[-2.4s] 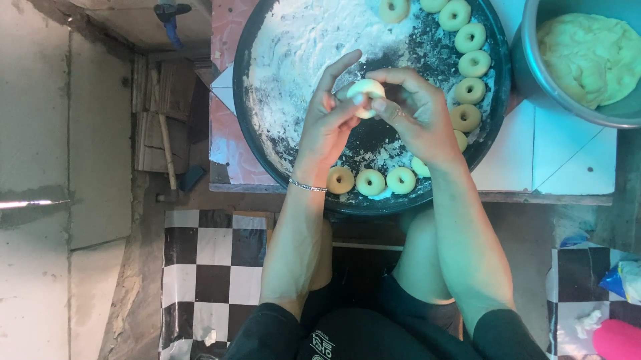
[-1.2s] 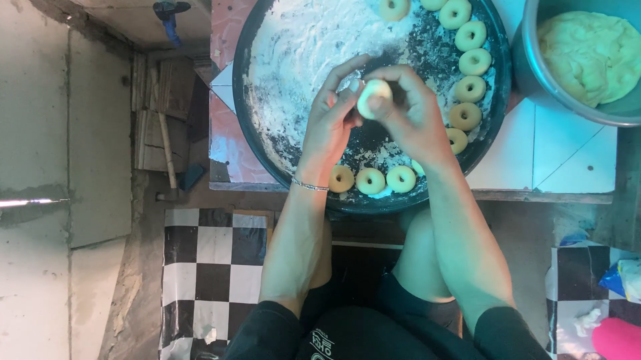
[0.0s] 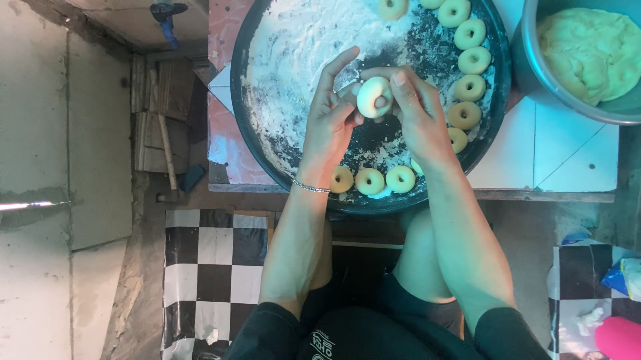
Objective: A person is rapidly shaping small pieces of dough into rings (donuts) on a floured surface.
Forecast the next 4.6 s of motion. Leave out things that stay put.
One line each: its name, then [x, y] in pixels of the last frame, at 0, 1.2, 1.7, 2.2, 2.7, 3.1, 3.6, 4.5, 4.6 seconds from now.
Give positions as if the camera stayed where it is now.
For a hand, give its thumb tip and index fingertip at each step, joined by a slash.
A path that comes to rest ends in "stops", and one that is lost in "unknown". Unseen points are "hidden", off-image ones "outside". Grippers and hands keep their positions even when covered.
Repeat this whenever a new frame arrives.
pale dough ring: [374, 97] [367, 119] [371, 111] [360, 100] [351, 103] [360, 98] [371, 97] [364, 99] [363, 102]
left hand: [364, 91]/[357, 52] [366, 93]/[372, 66] [360, 90]/[370, 62] [347, 91]/[358, 56] [341, 92]/[352, 53] [344, 90]/[352, 54] [350, 95]/[357, 53] [346, 97]/[355, 64] [345, 96]/[355, 63]
right hand: [399, 74]/[365, 77] [365, 99]/[368, 100] [384, 83]/[376, 89] [382, 96]/[364, 84] [377, 104]/[356, 87] [346, 125]/[362, 69] [347, 120]/[363, 68] [369, 107]/[364, 81] [370, 107]/[364, 85]

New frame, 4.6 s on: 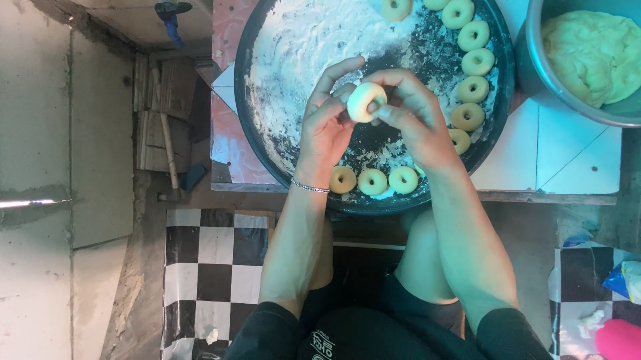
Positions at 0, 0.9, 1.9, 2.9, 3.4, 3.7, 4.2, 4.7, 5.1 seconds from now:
pale dough ring: [367, 102] [365, 102] [378, 107] [381, 108] [377, 106] [372, 106] [365, 107] [357, 105] [360, 114]
left hand: [349, 96]/[359, 63] [349, 88]/[361, 65] [368, 89]/[374, 69] [370, 91]/[375, 66] [365, 91]/[372, 67] [362, 91]/[369, 66] [351, 91]/[366, 63] [340, 88]/[358, 60] [348, 89]/[365, 67]
right hand: [374, 108]/[368, 85] [372, 108]/[370, 75] [392, 83]/[378, 83] [396, 76]/[380, 92] [376, 99]/[373, 90] [389, 90]/[377, 87] [392, 92]/[371, 93] [374, 112]/[364, 88] [380, 105]/[364, 100]

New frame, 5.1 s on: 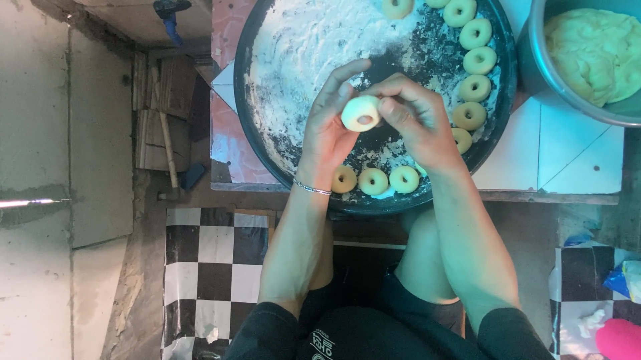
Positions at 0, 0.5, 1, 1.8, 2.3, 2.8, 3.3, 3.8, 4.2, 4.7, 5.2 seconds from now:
pale dough ring: [362, 113] [377, 115] [383, 118] [389, 117] [377, 107] [374, 98] [368, 100] [371, 103] [370, 111] [365, 110] [368, 123]
left hand: [349, 87]/[367, 65] [368, 89]/[377, 66] [361, 85]/[381, 64] [383, 102]/[386, 67] [360, 94]/[372, 60] [353, 90]/[352, 48] [342, 80]/[354, 54] [355, 90]/[357, 58] [361, 89]/[367, 61] [353, 87]/[362, 70] [353, 93]/[364, 81]
right hand: [382, 104]/[366, 99] [385, 87]/[382, 98] [383, 96]/[378, 84] [399, 101]/[388, 84] [393, 89]/[382, 87] [389, 86]/[382, 87] [369, 109]/[364, 77] [378, 104]/[378, 80] [387, 98]/[366, 85] [373, 98]/[361, 85] [375, 114]/[367, 98]

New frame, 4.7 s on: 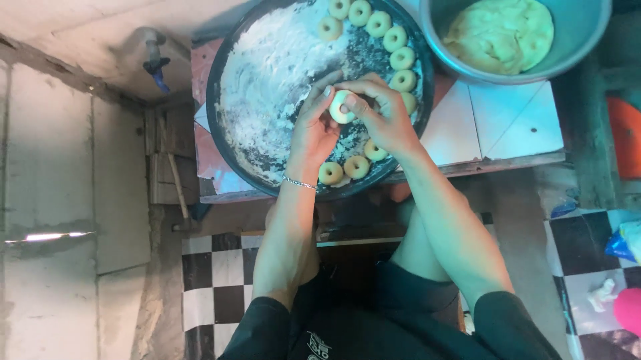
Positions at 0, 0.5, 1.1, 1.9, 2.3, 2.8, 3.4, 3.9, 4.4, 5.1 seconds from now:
pale dough ring: [344, 107] [346, 118] [364, 109] [380, 97] [375, 98] [367, 112] [373, 108] [373, 107] [367, 110] [367, 106]
left hand: [331, 87]/[339, 72] [332, 92]/[342, 82] [350, 93]/[356, 69] [364, 101]/[364, 60] [359, 99]/[362, 65] [354, 87]/[363, 72] [361, 99]/[363, 73] [356, 98]/[366, 71] [367, 111]/[367, 73] [360, 101]/[362, 71]
right hand: [348, 94]/[338, 83] [351, 108]/[343, 94] [380, 100]/[361, 87] [402, 94]/[375, 77] [397, 96]/[371, 74] [389, 94]/[364, 95] [379, 97]/[364, 95] [391, 102]/[378, 83] [386, 97]/[367, 88] [381, 96]/[362, 86]

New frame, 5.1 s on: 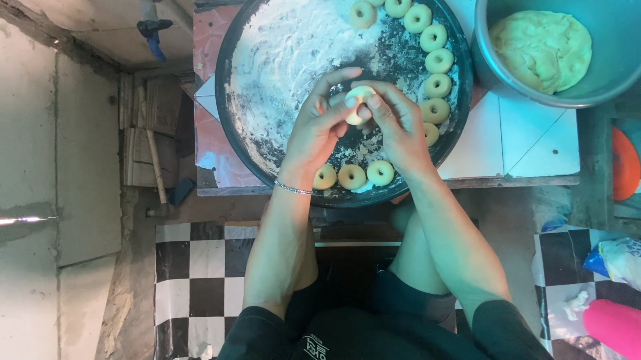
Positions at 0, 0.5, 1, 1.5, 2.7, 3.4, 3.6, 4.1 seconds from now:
pale dough ring: [360, 105] [361, 118] [367, 114] [359, 112] [360, 118] [361, 121] [356, 121] [365, 118]
left hand: [353, 101]/[355, 71] [359, 103]/[362, 83] [357, 97]/[362, 81] [343, 95]/[353, 77] [350, 100]/[360, 77] [354, 102]/[366, 68] [350, 101]/[367, 78] [357, 103]/[366, 73]
right hand: [373, 95]/[354, 85] [372, 94]/[355, 90] [383, 91]/[363, 92] [381, 92]/[360, 105] [373, 93]/[354, 103] [372, 98]/[358, 98] [375, 108]/[357, 101] [380, 94]/[358, 100]

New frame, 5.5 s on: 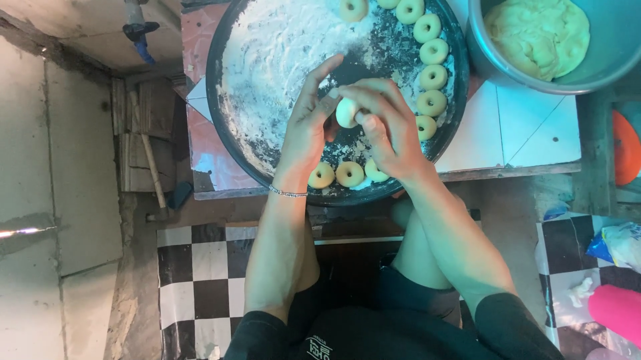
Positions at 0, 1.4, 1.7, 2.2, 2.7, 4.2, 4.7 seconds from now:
pale dough ring: [348, 112] [352, 111] [352, 108] [352, 96] [348, 112] [339, 129] [349, 140]
left hand: [339, 90]/[343, 58] [343, 91]/[341, 55] [340, 89]/[341, 51] [334, 99]/[324, 44] [335, 114]/[338, 61] [332, 103]/[349, 73] [352, 116]/[359, 85]
right hand: [372, 119]/[340, 92] [378, 119]/[350, 90] [380, 99]/[349, 89] [371, 97]/[350, 81] [362, 114]/[340, 100] [354, 135]/[340, 114] [360, 136]/[348, 129]

